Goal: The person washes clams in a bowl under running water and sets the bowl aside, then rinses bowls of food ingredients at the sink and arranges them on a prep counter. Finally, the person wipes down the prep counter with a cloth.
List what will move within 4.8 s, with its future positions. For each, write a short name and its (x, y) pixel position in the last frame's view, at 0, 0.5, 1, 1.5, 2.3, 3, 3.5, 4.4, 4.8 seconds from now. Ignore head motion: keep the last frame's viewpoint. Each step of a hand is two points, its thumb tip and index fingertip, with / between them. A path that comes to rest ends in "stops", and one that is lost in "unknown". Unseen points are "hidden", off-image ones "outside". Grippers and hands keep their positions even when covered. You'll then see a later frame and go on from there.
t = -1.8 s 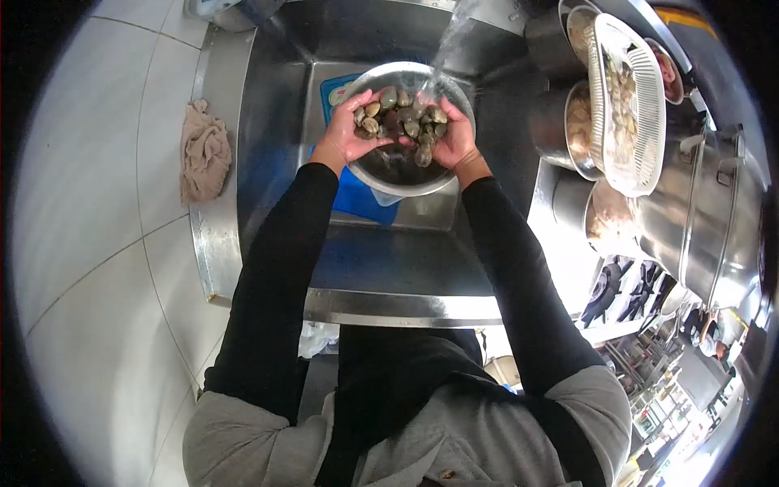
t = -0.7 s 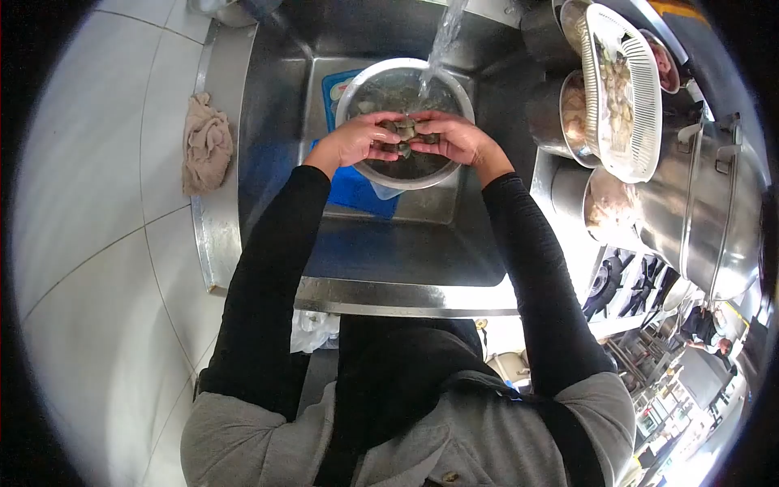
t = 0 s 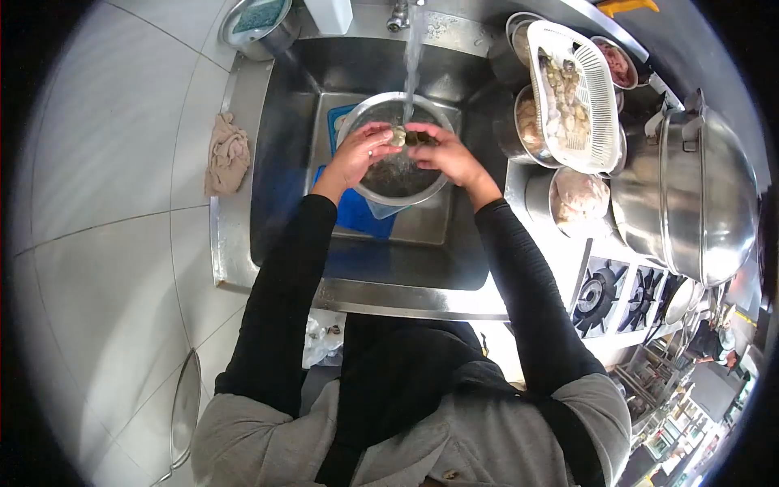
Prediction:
large steel bowl of clams: (397, 149) (397, 149) (397, 149) (396, 149) (407, 166) (407, 169) (416, 172) (397, 137) (401, 137)
clear plastic lid: (383, 201) (383, 201) (383, 201) (383, 201) (383, 201) (379, 128) (387, 117) (414, 189) (414, 189)
left hand: (389, 134)/(393, 126) (381, 144)/(388, 135) (321, 354)/(322, 344) (366, 152)/(363, 136) (422, 182)/(398, 145) (364, 152)/(350, 149) (372, 142)/(382, 129) (411, 150)/(401, 120) (376, 130)/(385, 123)
right hand: (411, 154)/(408, 136) (401, 154)/(403, 128) (388, 43)/(376, 48) (428, 179)/(433, 176) (422, 170)/(430, 174) (449, 180)/(452, 178) (450, 202)/(462, 202) (435, 228)/(437, 222) (503, 295)/(505, 285)

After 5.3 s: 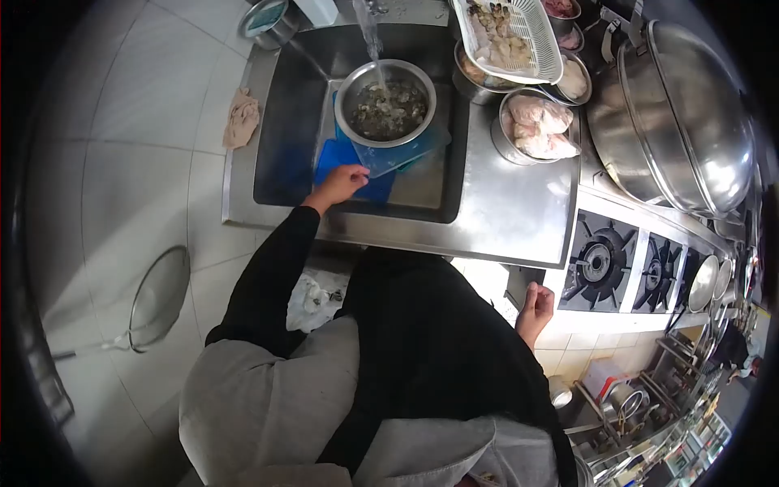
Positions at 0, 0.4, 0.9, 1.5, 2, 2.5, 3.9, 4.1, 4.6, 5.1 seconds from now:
large steel bowl of clams: (386, 103) (385, 105) (387, 106) (373, 89) (391, 99) (631, 321) (628, 417) (626, 401) (603, 369) (590, 353)
left hand: (367, 182)/(367, 173) (401, 165)/(395, 144) (348, 102)/(336, 91) (334, 86)/(337, 81) (300, 81)/(307, 57) (585, 229)/(588, 196) (638, 390)/(643, 386) (634, 370)/(637, 369) (611, 350)/(612, 348) (596, 334)/(596, 332)
right hand: (534, 287)/(533, 291) (549, 282)/(550, 285) (424, 185)/(428, 179) (402, 114)/(407, 111) (427, 146)/(428, 137) (622, 359)/(631, 334) (606, 431)/(606, 431) (610, 420)/(608, 422) (586, 383)/(585, 385) (581, 376)/(580, 375)

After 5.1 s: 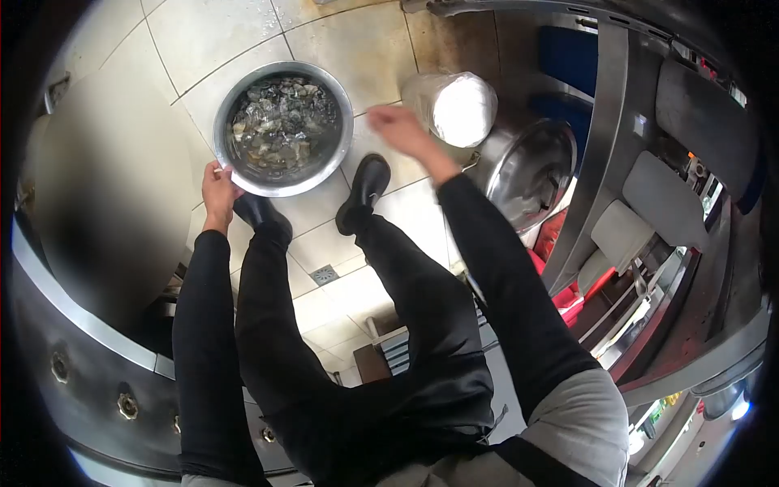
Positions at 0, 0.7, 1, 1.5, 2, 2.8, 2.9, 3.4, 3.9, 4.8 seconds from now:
large steel bowl of clams: (284, 129) (377, 66) (437, 65) (437, 65) hidden hidden hidden hidden hidden hidden
white lidded container: (455, 110) (424, 155) (449, 160) (449, 160) (449, 160) (449, 160) (449, 160) hidden hidden hidden
yellow-green cloth: hidden hidden hidden hidden hidden (622, 340) (622, 340) (622, 340) (622, 340) (637, 294)
left hand: (230, 167)/(226, 163) (326, 106)/(316, 96) (338, 140)/(320, 107) (218, 300)/(179, 260) (245, 442)/(180, 410) outside outside (648, 377)/(621, 353) (675, 368)/(668, 354) (664, 327)/(662, 321)
right hand: (370, 125)/(369, 114) (404, 163)/(434, 140) (379, 112)/(358, 119) (483, 69)/(481, 65) (508, 319)/(503, 307) (452, 414)/(454, 407) (462, 406)/(465, 397) (524, 389)/(522, 384) (610, 356)/(610, 354) (643, 295)/(644, 294)

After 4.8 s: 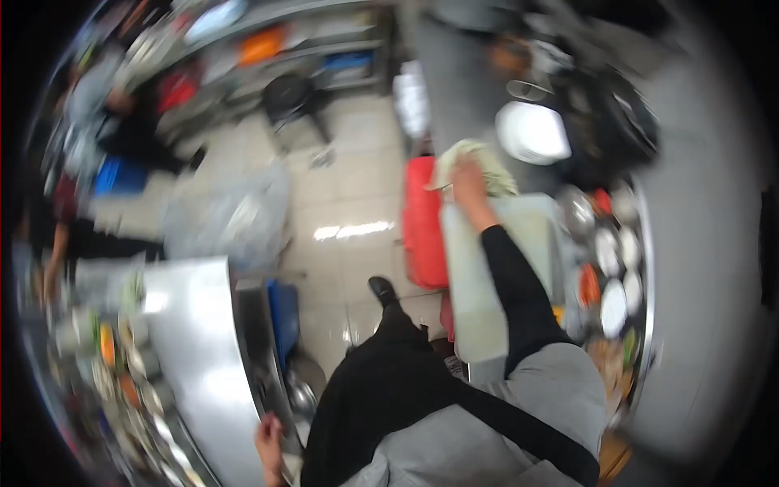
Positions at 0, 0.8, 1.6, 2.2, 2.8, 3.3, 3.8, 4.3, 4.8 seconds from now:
yellow-green cloth: (472, 168) (177, 228) (275, 475) (184, 387) (223, 445) stops
small gray-green cloth: (131, 292) (131, 292) (131, 292) (131, 292) (180, 397) (177, 431) stops
steel bowl of round white slices: (136, 420) (136, 420) (136, 420) (136, 420) (136, 420) (136, 420) (136, 420) (135, 417) (138, 466)
left hand: (275, 422)/(274, 416) (336, 463)/(333, 460) outside (179, 393)/(166, 390) (201, 463)/(202, 462) outside/(219, 486) outside outside outside/(165, 481)
right hand: (456, 173)/(462, 157) (181, 241)/(164, 226) (276, 481)/(263, 482) (149, 339)/(145, 344) (189, 392)/(187, 386) (177, 428)/(182, 425) (171, 439)/(175, 433) (139, 434)/(139, 432) (137, 467)/(136, 470)

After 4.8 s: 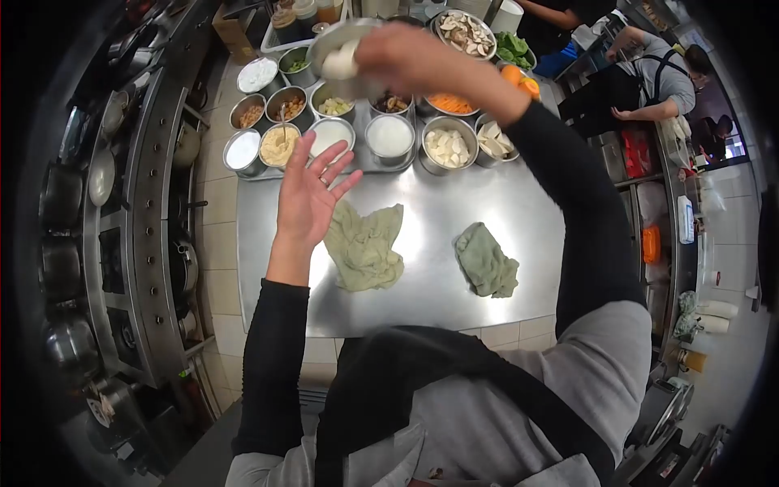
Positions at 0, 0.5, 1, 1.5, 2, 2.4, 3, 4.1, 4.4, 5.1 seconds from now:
steel bowl of round white slices: (347, 58) (308, 281) (361, 276) (379, 302) (264, 361) (216, 400) (163, 397) (130, 421) stops
steel cup of yellow shreds: (334, 57) (334, 56) (362, 123) (362, 227) (221, 319) (189, 380) (148, 388) (126, 419) stops
steel bowl of white chunks: (448, 146) (448, 146) (448, 146) (447, 146) (464, 206) (431, 262) (172, 304) (128, 396) (126, 392) (122, 436)
steel bowl of tofu triangles: (495, 140) (495, 140) (495, 140) (500, 140) (495, 165) (421, 196) (134, 289) (111, 397) stops
left hand: (301, 146)/(326, 137) (284, 270)/(282, 262) (342, 244)/(330, 195) (370, 273)/(367, 264) (239, 345)/(235, 341) (201, 399)/(197, 398) (153, 399)/(151, 398) (126, 423)/(126, 423) (124, 427)/(125, 429) (119, 447)/(122, 438)
right hand: (373, 74)/(366, 67) (342, 44)/(349, 55) (389, 104)/(403, 102) (471, 158)/(493, 149) (488, 197)/(491, 192) (408, 268)/(420, 244) (139, 314)/(138, 306) (114, 400)/(112, 397) (113, 396)/(111, 389) (111, 440)/(108, 437)

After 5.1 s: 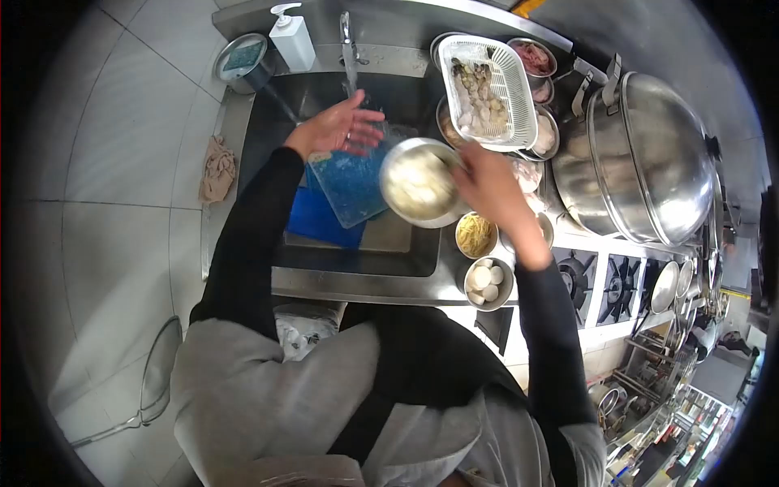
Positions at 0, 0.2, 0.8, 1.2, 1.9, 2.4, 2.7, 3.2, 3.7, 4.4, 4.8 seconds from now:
steel bowl of round white slices: (488, 282) (488, 282) (488, 282) (488, 282) (488, 282) (488, 282) (488, 282) (485, 280) (460, 199) (349, 107) (347, 117)
steel bowl of white chunks: (424, 183) (340, 124) (345, 113) (310, 123) (288, 108) (319, 128) (352, 116) (364, 165) (457, 285) stops
left hand: (360, 96)/(382, 122) (330, 122)/(346, 121) (329, 113)/(338, 110) (303, 132)/(292, 118) (285, 121)/(277, 91) (305, 128)/(315, 129) (339, 122)/(343, 124) (342, 168)/(340, 165) (442, 273)/(436, 267) (334, 113)/(329, 105) (331, 121)/(334, 119)
right hand: (456, 168)/(467, 159) (364, 98)/(362, 91) (318, 86)/(314, 94) (328, 90)/(324, 95) (288, 130)/(279, 133) (329, 113)/(322, 105) (522, 171)/(531, 180) (508, 287)/(514, 288) (496, 203)/(496, 208) (371, 101)/(370, 98) (337, 86)/(330, 91)

